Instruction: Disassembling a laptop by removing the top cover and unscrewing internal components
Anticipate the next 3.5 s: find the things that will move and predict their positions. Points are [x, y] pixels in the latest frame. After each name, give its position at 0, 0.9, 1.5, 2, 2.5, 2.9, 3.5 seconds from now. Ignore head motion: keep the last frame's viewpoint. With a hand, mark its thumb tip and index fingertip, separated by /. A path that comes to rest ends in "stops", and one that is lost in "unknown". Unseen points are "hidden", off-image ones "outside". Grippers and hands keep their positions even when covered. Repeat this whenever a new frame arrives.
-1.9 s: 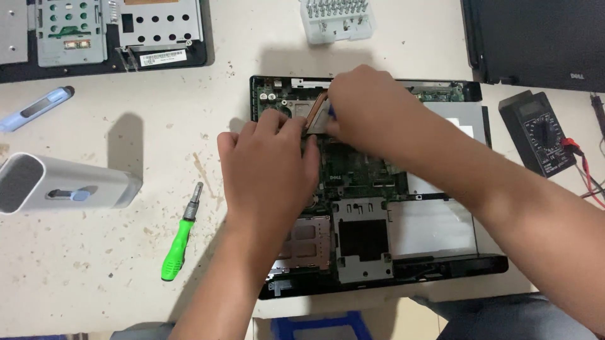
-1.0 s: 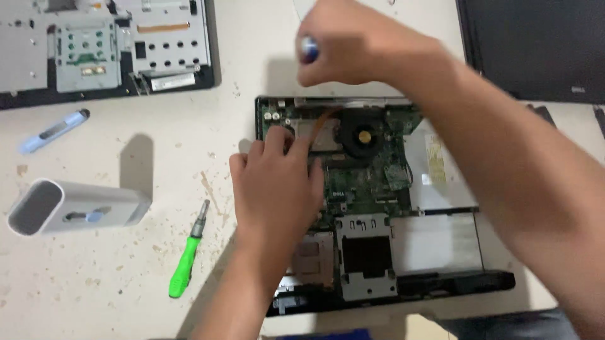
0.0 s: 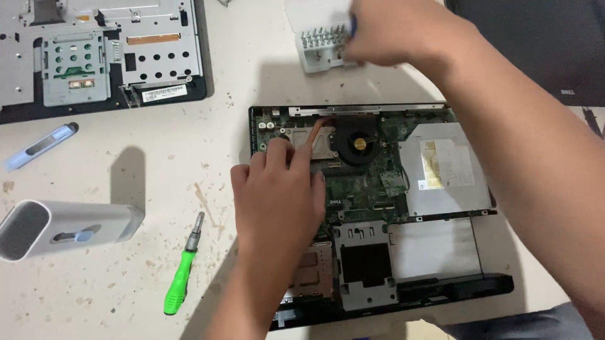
blue-handled screwdriver: [354, 26] [363, 56] [287, 73] [274, 43] [279, 26] [405, 44] [407, 71]
left hand: [315, 173]/[306, 151] [317, 174]/[306, 153] [315, 173]/[301, 156] [317, 173]/[305, 151] [318, 172]/[304, 156] [352, 183]/[341, 142] [350, 185]/[342, 145]
right hand: [350, 54]/[359, 54] [347, 76]/[349, 69] [287, 84]/[287, 90] [275, 74]/[282, 74] [299, 43]/[302, 29] outside/[418, 10] [396, 17]/[412, 44]

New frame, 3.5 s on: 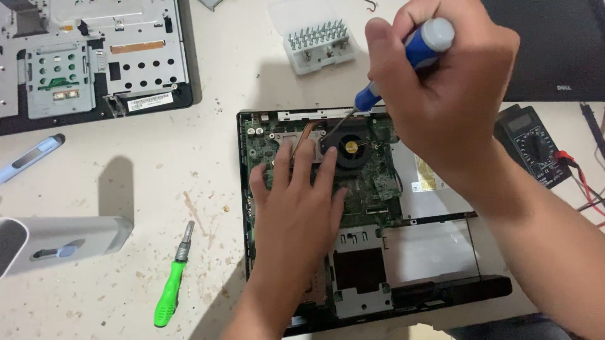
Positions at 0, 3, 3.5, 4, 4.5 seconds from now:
blue-handled screwdriver: [389, 77] hidden [351, 84] [359, 79] [354, 79]
left hand: [341, 192]/[332, 152] [320, 190]/[329, 151] stops

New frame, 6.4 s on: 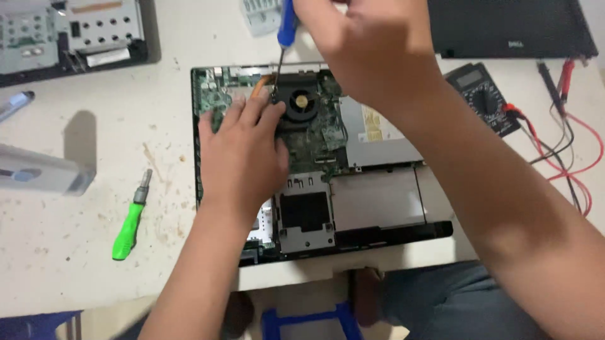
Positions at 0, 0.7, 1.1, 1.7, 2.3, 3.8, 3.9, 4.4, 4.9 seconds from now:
blue-handled screwdriver: [287, 24] [271, 32] [264, 38] outside [265, 10] [328, 89] [330, 84] [338, 77] [351, 59]
black laptop cooling fan: [299, 99] [299, 99] [299, 99] [299, 99] [299, 99] [299, 99] [299, 99] [298, 98] [305, 88]
left hand: [276, 142]/[281, 105] [279, 145]/[278, 104] [281, 144]/[280, 104] [281, 144]/[282, 102] [285, 151]/[282, 101] [251, 132]/[257, 106] [255, 135]/[260, 82] [255, 134]/[261, 81] [257, 133]/[256, 105]
right hand: outside outside [254, 29]/[279, 31] outside outside [329, 107]/[310, 80] [317, 107]/[326, 93] [321, 94]/[329, 100] [332, 71]/[342, 79]

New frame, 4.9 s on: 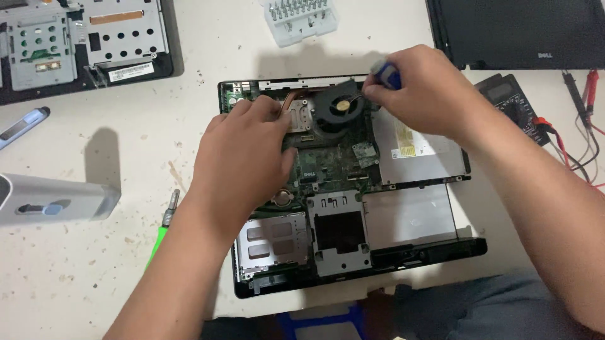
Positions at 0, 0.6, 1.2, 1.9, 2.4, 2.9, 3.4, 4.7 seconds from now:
blue-handled screwdriver: [389, 76] [397, 81] [405, 72] [402, 82] [397, 102] [507, 50] [452, 168] [396, 134]
black laptop cooling fan: [338, 105] [345, 101] [339, 91] [335, 89] [334, 89] [429, 46] [356, 156] [152, 145]
left hand: [287, 151]/[286, 121] [294, 113]/[293, 97] [303, 95]/[307, 100] [301, 89]/[307, 92] [278, 77]/[292, 93] [221, 52]/[229, 66] [366, 166]/[358, 148] [318, 160]/[317, 145]
right hand: [369, 88]/[377, 97] [367, 95]/[366, 93] [362, 85]/[362, 81] [356, 86]/[362, 73] [353, 104]/[362, 78] [448, 47]/[459, 38] [406, 166]/[396, 126] [375, 144]/[371, 129]

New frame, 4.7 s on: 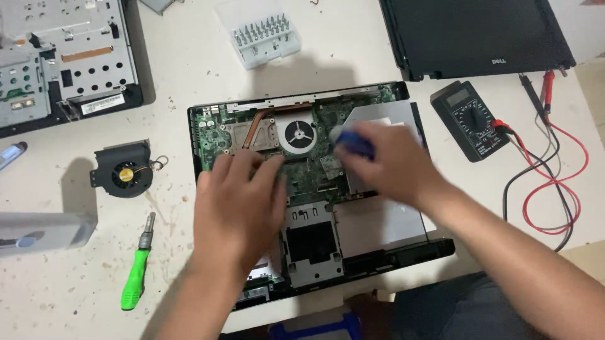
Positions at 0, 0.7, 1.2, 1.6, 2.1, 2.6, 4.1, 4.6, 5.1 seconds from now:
blue-handled screwdriver: [356, 144] [379, 60] [371, 66] [367, 67] [350, 67] [351, 63] [342, 64] stops
left hand: [282, 174]/[280, 160] [307, 190]/[298, 149] stops
right hand: [338, 155]/[334, 140] [351, 44]/[416, 9] [346, 51]/[394, 25] [343, 55]/[392, 25] [343, 37]/[388, 53] [354, 40]/[376, 40] [352, 30]/[375, 44] [353, 34]/[365, 25] [365, 28]/[374, 22]

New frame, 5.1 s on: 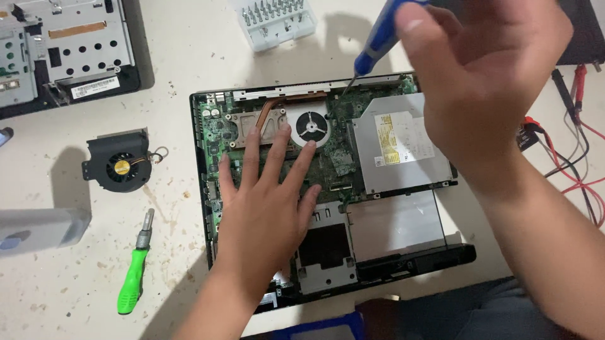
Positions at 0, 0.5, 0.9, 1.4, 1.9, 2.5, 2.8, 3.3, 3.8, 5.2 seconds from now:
blue-handled screwdriver: [376, 44] [372, 45] [373, 47] [367, 44] [382, 67] [334, 118] [340, 120] [429, 39] [400, 61] [379, 50]
right hand: outside [402, 4]/outside [378, 11]/outside [361, 33]/[374, 3] [349, 68]/[354, 75] [350, 115]/[337, 111] [361, 106]/[342, 113] outside/[475, 0] [406, 35]/[424, 24] [400, 31]/[417, 2]

